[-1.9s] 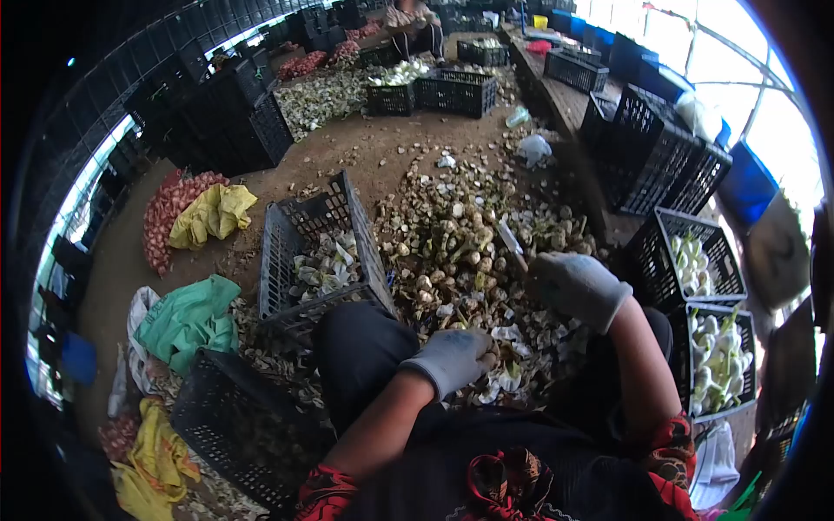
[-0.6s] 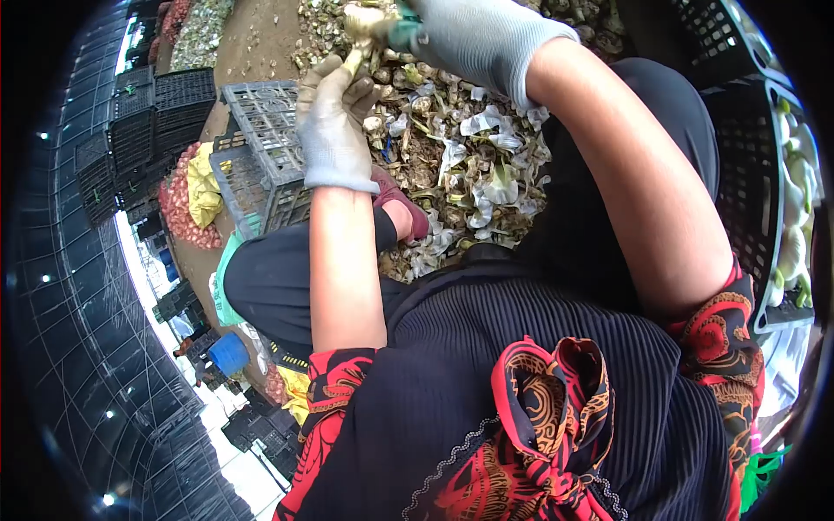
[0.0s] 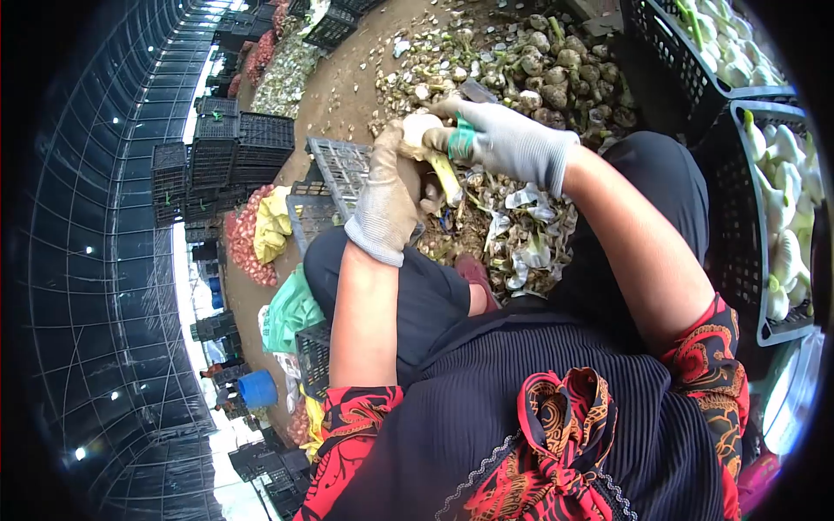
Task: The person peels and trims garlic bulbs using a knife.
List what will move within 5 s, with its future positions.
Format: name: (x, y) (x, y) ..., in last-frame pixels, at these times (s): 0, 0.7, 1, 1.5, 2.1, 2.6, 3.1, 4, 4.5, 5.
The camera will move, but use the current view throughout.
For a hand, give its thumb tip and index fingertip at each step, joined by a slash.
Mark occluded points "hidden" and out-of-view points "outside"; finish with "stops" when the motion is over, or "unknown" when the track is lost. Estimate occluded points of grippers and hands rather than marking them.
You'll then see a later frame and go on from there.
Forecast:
garlic bulb with slender stalk: (422, 135) (407, 162) (396, 175) (422, 195) (412, 186) (383, 184) (400, 180) (420, 172) (397, 167) (400, 177)
left hand: (390, 121)/(442, 129) (374, 153)/(423, 154) (378, 178)/(403, 161) (420, 212)/(422, 173) (412, 197)/(415, 170) (359, 188)/(391, 163) (378, 173)/(406, 161) (394, 166)/(427, 158) (378, 167)/(409, 155) (378, 168)/(413, 157)
right hand: (430, 143)/(433, 119) (416, 163)/(435, 156) (418, 184)/(414, 170) (425, 167)/(431, 171) (434, 174)/(433, 162) (485, 181)/(488, 176) (424, 184)/(410, 166) (440, 197)/(435, 181) (408, 184)/(415, 181) (412, 193)/(411, 191)

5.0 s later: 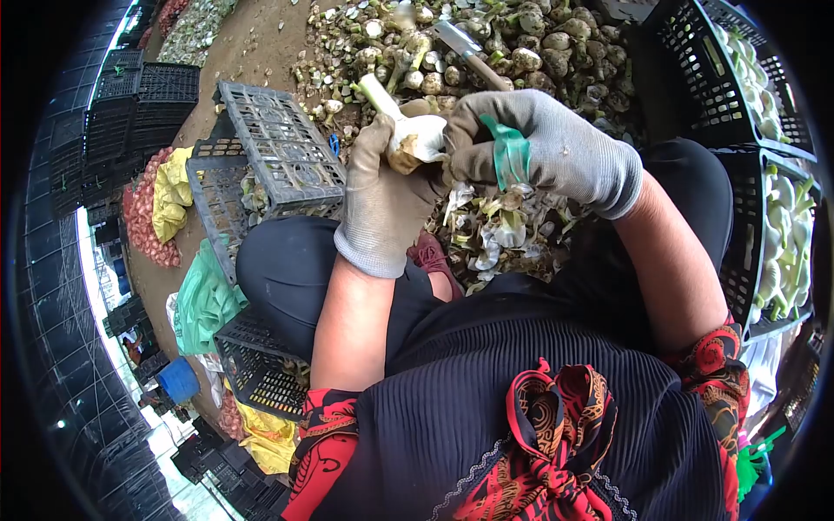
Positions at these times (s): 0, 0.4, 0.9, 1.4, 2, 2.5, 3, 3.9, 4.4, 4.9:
garlic bulb with slender stalk: (416, 139) (378, 139) (417, 134) (421, 128) (433, 156) (421, 152) (429, 152) (428, 141) (406, 122) (397, 142)
left hand: (370, 118)/(421, 106) (339, 124)/(377, 116) (397, 129)/(415, 133) (389, 117)/(435, 102) (403, 123)/(442, 121) (399, 139)/(417, 110) (435, 171)/(429, 123) (396, 173)/(421, 110) (364, 151)/(408, 104) (356, 122)/(384, 118)
right hand: (460, 174)/(450, 169) (469, 225)/(454, 212) (423, 167)/(451, 152) (435, 186)/(440, 181) (459, 165)/(460, 150) (455, 166)/(453, 170) (464, 129)/(459, 117) (472, 92)/(469, 108) (482, 76)/(474, 78) (477, 184)/(445, 167)

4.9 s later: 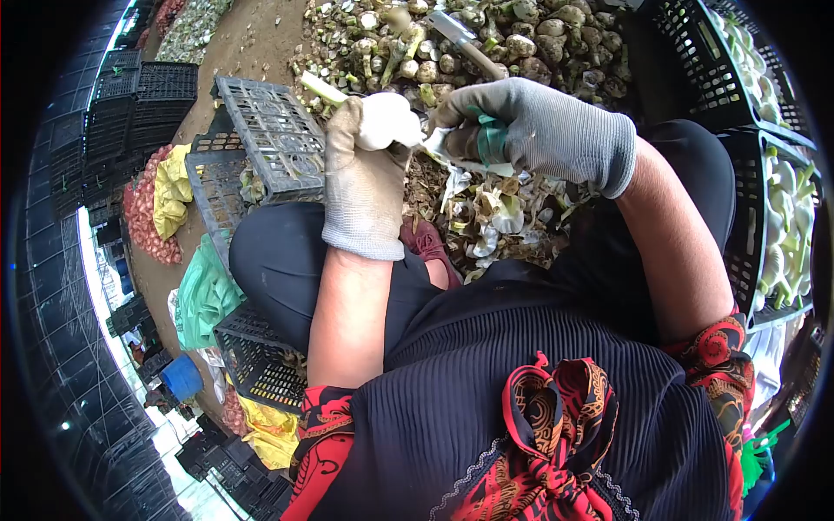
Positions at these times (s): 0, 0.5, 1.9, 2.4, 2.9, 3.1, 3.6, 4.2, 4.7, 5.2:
knife with wooden handle: (468, 47) (468, 47) (468, 47) (468, 47) (454, 43) (459, 42) (463, 23) (450, 20) stops
garlic bulb with slender stalk: (386, 121) (402, 124) hidden (245, 125) (233, 107) (253, 98) (267, 91) (265, 98) (322, 104) (346, 138)
garlic bulb with thick green stalk: hidden hidden hidden hidden hidden hidden hidden hidden (360, 27) (369, 76)
left hand: (344, 102)/(372, 99) (365, 100)/(389, 95) (242, 66)/(275, 38) (195, 114)/(206, 100) (206, 99)/(213, 81) (227, 88)/(234, 71) (238, 81)/(253, 64) (264, 86)/(264, 77) (302, 56)/(330, 50) (346, 82)/(370, 81)
right hand: (465, 159)/(433, 143) (450, 138)/(447, 96) (375, 103)/(379, 93) (447, 139)/(468, 120) (498, 83)/(503, 69) (495, 82)/(503, 69) (526, 23)/(539, 20) (489, 53)/(484, 47) (378, 23)/(391, 20) (413, 97)/(401, 75)

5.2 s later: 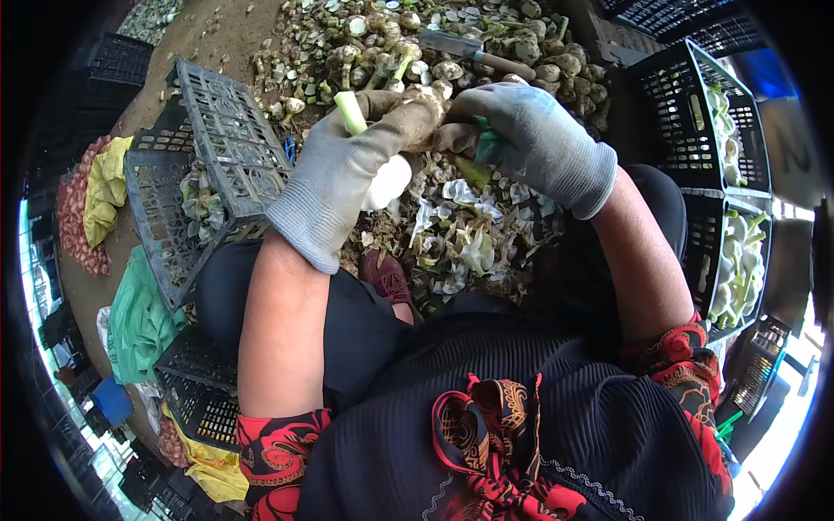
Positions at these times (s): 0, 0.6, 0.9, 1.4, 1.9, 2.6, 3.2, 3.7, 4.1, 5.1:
garlic bulb with slender stalk: (384, 180) (373, 189) (362, 192) (384, 195) (358, 207) (377, 185) (387, 175) (354, 156) (369, 148) (518, 100)
garlic bulb with thick green stalk: (422, 107) (408, 108) (396, 111) (435, 109) (406, 111) (416, 118) (411, 105) (345, 85) (355, 77) (536, 38)
left hand: (415, 112)/(415, 111) (403, 131)/(393, 78) (396, 115)/(400, 111) (412, 142)/(411, 102) (339, 153)/(410, 131) (366, 102)/(409, 89) (364, 93)/(403, 92) (300, 78)/(373, 70) (314, 75)/(362, 60) (396, 52)/(418, 39)
right hand: (464, 144)/(454, 113) (463, 128)/(444, 99) (454, 108)/(439, 87) (481, 89)/(465, 71) (495, 93)/(489, 70) (462, 151)/(460, 122) (473, 104)/(473, 96) (523, 109)/(497, 97) (457, 113)/(425, 100) (597, 39)/(525, 16)

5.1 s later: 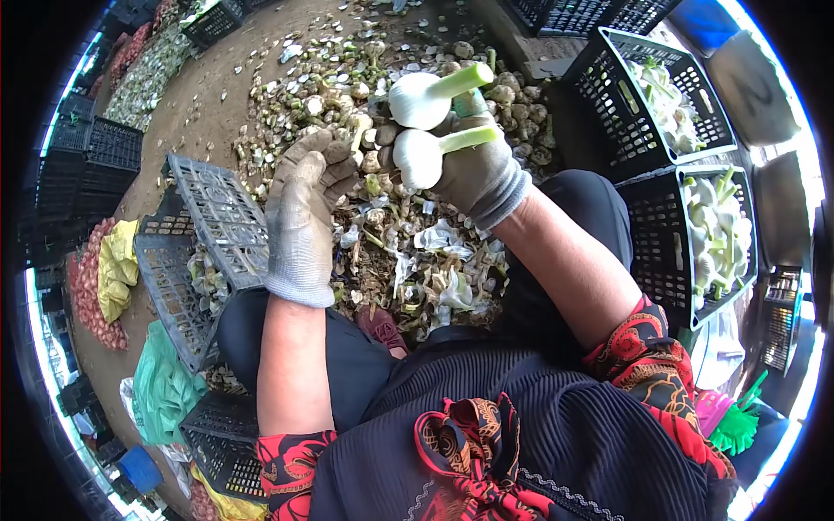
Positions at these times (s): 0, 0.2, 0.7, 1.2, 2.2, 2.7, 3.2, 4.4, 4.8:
garlic bulb with slender stalk: (418, 158) (426, 142) (617, 86) (710, 235) hidden hidden hidden hidden hidden
garlic bulb with thick green stalk: (420, 100) (433, 84) (659, 71) (735, 227) hidden hidden hidden hidden hidden
left hand: (309, 155)/(328, 136) (315, 156)/(331, 135) (327, 155)/(332, 135) (561, 476)/(612, 422) (322, 201)/(306, 177) (292, 192)/(274, 203) (310, 179)/(291, 171) (298, 178)/(334, 143) (325, 160)/(352, 149)
right hand: (474, 77)/(403, 86) (489, 62)/(423, 65) (696, 84)/(670, 68) (748, 240)/(731, 209) (468, 49)/(461, 49) (380, 215)/(380, 208) (344, 194)/(339, 174) (365, 194)/(350, 169) (359, 194)/(362, 173)

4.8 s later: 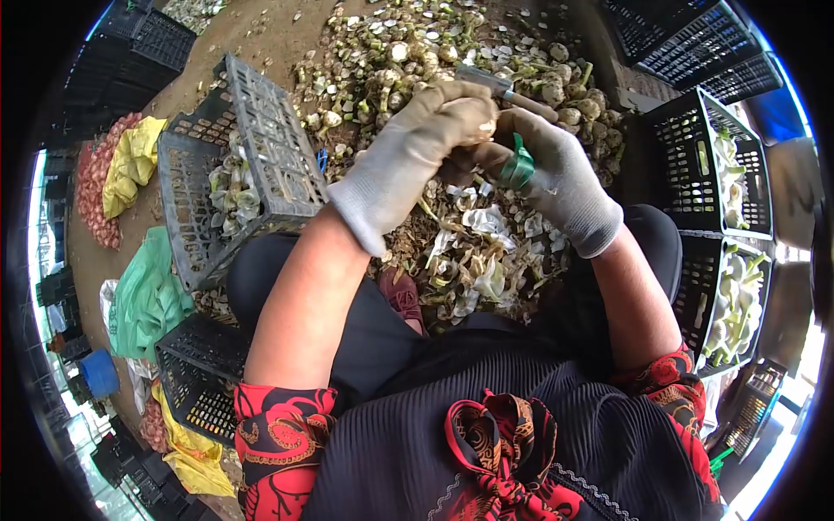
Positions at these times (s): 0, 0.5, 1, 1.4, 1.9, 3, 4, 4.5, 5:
garlic bulb with pale green stalk: (478, 125) (474, 136) (457, 136) (446, 122) (454, 132) (469, 155) (462, 138) (478, 171) (483, 179)
left hand: (471, 102)/(489, 105) (489, 153)/(487, 113) (444, 154)/(472, 109) (468, 130)/(459, 101) (467, 144)/(468, 113) (460, 121)/(487, 150) (462, 134)/(476, 116) (469, 169)/(478, 162) (476, 189)/(489, 136)
right hand: (483, 153)/(485, 133) (498, 154)/(489, 137) (479, 179)/(478, 150) (497, 144)/(506, 129) (497, 146)/(490, 143) (524, 183)/(501, 179) (511, 162)/(508, 126) (499, 195)/(495, 170) (530, 139)/(530, 126)

